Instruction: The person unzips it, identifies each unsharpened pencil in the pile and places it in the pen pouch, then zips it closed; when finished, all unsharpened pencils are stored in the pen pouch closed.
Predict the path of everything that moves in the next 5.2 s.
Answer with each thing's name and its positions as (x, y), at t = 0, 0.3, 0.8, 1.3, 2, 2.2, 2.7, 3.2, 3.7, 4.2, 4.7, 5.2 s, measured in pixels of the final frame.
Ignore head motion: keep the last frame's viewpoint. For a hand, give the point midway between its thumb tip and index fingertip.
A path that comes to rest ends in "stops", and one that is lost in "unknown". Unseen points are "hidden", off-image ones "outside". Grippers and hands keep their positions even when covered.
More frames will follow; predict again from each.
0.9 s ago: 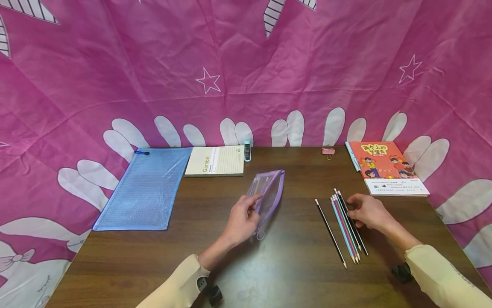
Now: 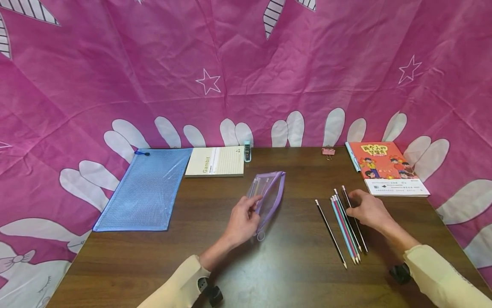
dark unsharpened pencil with white eraser: (354, 218) (349, 213) (326, 208) (309, 195) (286, 185) (285, 182) (274, 191) (268, 195) hidden hidden hidden hidden
right hand: (347, 205) (340, 198) (324, 192) (311, 182) (291, 175) (290, 173) (276, 186) (269, 192) (279, 187) (302, 183) (298, 178) (282, 183)

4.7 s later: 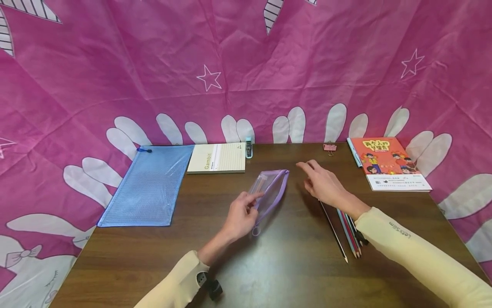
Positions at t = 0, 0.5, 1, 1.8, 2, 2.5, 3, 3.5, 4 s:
translucent purple zip pen pouch: (268, 196) (268, 199) (265, 198) (267, 196) (263, 200) (274, 198) (273, 200) (274, 200) (278, 199)
left hand: (256, 203) (255, 207) (246, 210) (239, 208) (236, 207) (236, 210) (234, 212) (239, 209) (241, 208)
right hand: (299, 174) (283, 179) (289, 182) (294, 186) (285, 194) (233, 210) (226, 214) (234, 209) (244, 209)

